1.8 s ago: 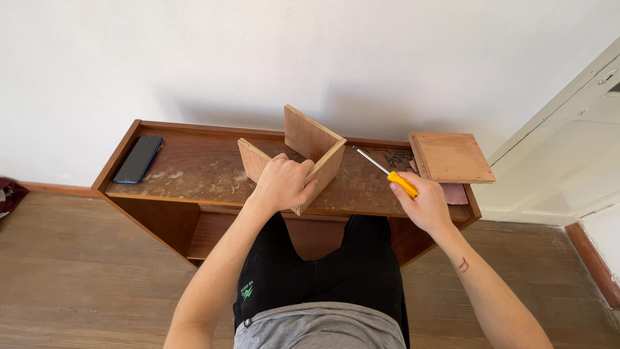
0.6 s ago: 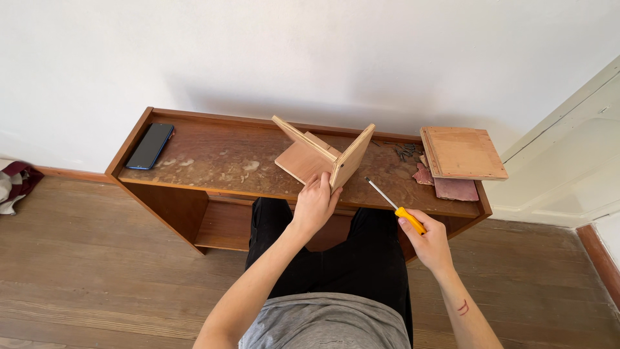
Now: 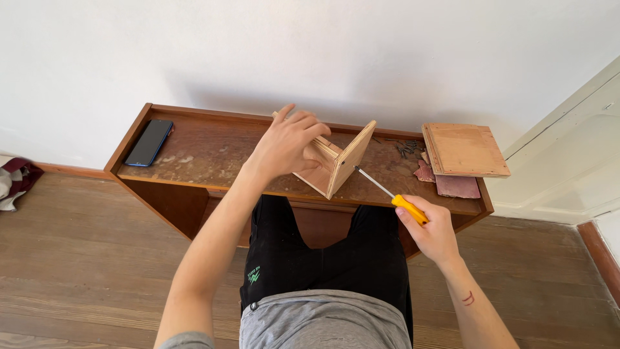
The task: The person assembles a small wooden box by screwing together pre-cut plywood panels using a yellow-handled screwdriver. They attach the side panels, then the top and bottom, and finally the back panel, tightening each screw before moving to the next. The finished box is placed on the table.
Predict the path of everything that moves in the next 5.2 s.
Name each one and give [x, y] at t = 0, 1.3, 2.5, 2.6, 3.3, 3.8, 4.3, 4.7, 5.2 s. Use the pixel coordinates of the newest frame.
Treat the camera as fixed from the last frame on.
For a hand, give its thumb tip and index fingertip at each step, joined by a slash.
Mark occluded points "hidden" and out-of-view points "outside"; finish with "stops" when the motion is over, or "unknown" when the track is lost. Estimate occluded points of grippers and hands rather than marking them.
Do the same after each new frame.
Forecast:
yellow-handled screwdriver: [396, 199] [403, 180] [402, 179] [402, 180] [402, 176] [403, 175] [400, 178] [404, 179] [407, 176]
square plywood panel: [312, 143] [306, 154] [303, 154] [303, 155] [301, 155] [303, 156] [307, 157] stops
left hand: [318, 166]/[327, 127] [328, 174]/[320, 157] [327, 173]/[320, 157] [327, 173]/[320, 157] [326, 173]/[319, 158] [327, 173]/[319, 158] [327, 148]/[308, 147] stops
right hand: [398, 208]/[398, 198] [407, 190]/[408, 178] [407, 189]/[406, 174] [414, 183]/[404, 193] [415, 175]/[407, 192] [409, 185]/[407, 171] [411, 183]/[413, 199] [410, 188]/[412, 178] [413, 183]/[417, 172]

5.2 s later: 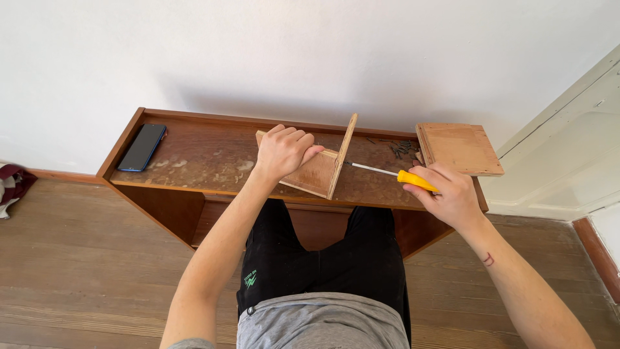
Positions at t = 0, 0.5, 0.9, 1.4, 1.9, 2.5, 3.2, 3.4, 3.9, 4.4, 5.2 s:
yellow-handled screwdriver: [400, 175] [399, 178] [396, 183] [389, 182] [391, 180] stops
left hand: [321, 149]/[302, 149] [320, 148]/[301, 150] [319, 147]/[301, 150] [316, 138]/[298, 143] stops
right hand: [406, 183]/[409, 171] [405, 187]/[408, 178] [406, 182]/[398, 195] [394, 192]/[394, 180] [398, 189]/[396, 175] [402, 188]/[395, 178] [397, 190]/[398, 168] [405, 182]/[398, 177] [407, 177]/[397, 175] [398, 188]/[399, 170] [402, 186]/[402, 172]

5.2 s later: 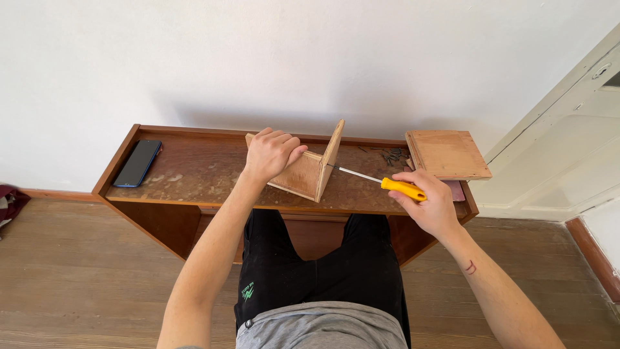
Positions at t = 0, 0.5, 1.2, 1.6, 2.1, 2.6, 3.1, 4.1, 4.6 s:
yellow-handled screwdriver: [384, 182] [382, 186] [383, 185] [383, 185] [383, 188] [388, 188] [365, 185] stops
square plywood panel: [291, 162] [290, 163] [289, 162] [289, 162] [289, 164] [288, 163] [290, 163] [281, 163] [277, 177]
small black screw: [333, 166] [333, 166] [332, 166] [332, 166] [331, 167] [330, 166] [329, 167] [352, 169] hidden
left hand: [306, 147]/[289, 153] [305, 149]/[289, 154] [305, 147]/[288, 153] [305, 147]/[288, 153] [305, 148]/[288, 152] [304, 147]/[288, 153] [306, 149]/[288, 154] [288, 141]/[271, 151] [282, 159]/[266, 164]
right hand: [393, 191]/[392, 178] [397, 191]/[388, 192] [388, 195]/[388, 181] [390, 196]/[391, 184] [390, 196]/[391, 185] [391, 196]/[392, 186] [363, 189]/[370, 181] [360, 163]/[356, 166] [379, 164]/[380, 163]

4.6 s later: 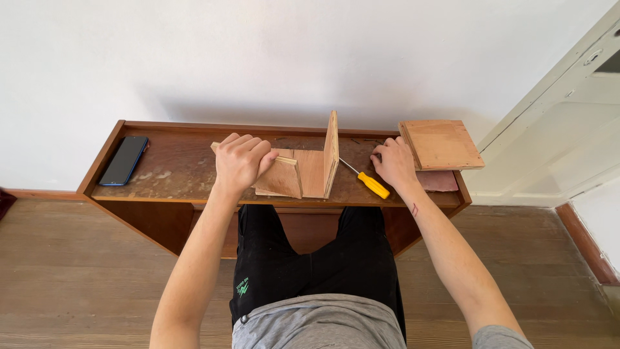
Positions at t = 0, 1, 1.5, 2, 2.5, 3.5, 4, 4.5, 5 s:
L-shaped plywood assembly: [316, 170] [316, 170] [316, 170] [316, 170] [316, 170] [310, 162] [306, 160] [308, 162] [310, 166]
square plywood panel: [271, 174] [440, 111] [436, 133] [431, 145] stops
left hand: [276, 155]/[260, 161] [484, 65]/[439, 82] [416, 109]/[416, 114] [425, 136]/[414, 127] [332, 128]/[325, 145] [315, 172]/[308, 180] [317, 147]/[302, 158] [317, 178]/[296, 153] [318, 169]/[300, 160]
right hand: [374, 157]/[375, 156] [354, 293]/[352, 296] [356, 289]/[355, 292] [358, 291]/[357, 295] [357, 289]/[353, 293] [354, 288]/[352, 293] [354, 289]/[353, 294] [354, 287]/[352, 293] [365, 185]/[373, 170]

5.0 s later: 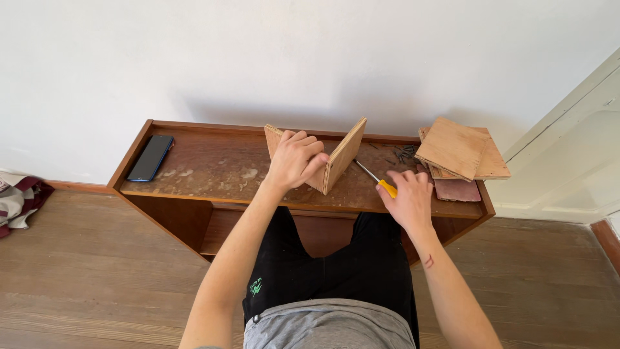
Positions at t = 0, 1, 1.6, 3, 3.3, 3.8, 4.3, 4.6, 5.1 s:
left hand: [335, 167]/[317, 158] [324, 146]/[319, 157] stops
right hand: [382, 185]/[391, 170] [376, 197]/[374, 188] [378, 194]/[371, 191] [385, 198]/[383, 213] [382, 202]/[382, 187] [389, 203]/[384, 187] [394, 194]/[385, 201] [389, 203]/[385, 188] [391, 202]/[386, 187]

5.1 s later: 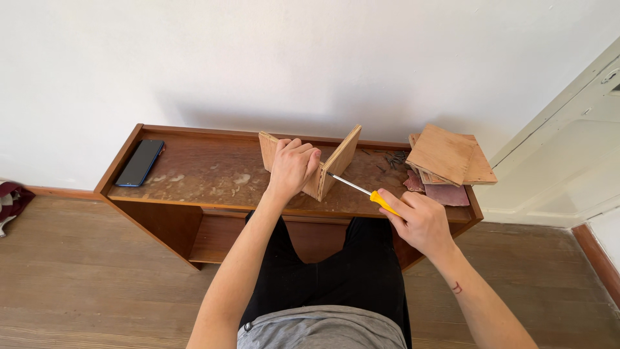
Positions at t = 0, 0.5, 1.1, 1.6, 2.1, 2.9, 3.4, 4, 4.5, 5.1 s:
right hand: [383, 208]/[379, 194] [386, 205]/[379, 200] [390, 199]/[383, 206] [381, 207]/[386, 191] [385, 207]/[388, 198] [382, 210]/[379, 192] [388, 210]/[380, 196] [389, 206]/[382, 199] [394, 199]/[378, 204] [394, 204]/[387, 204]

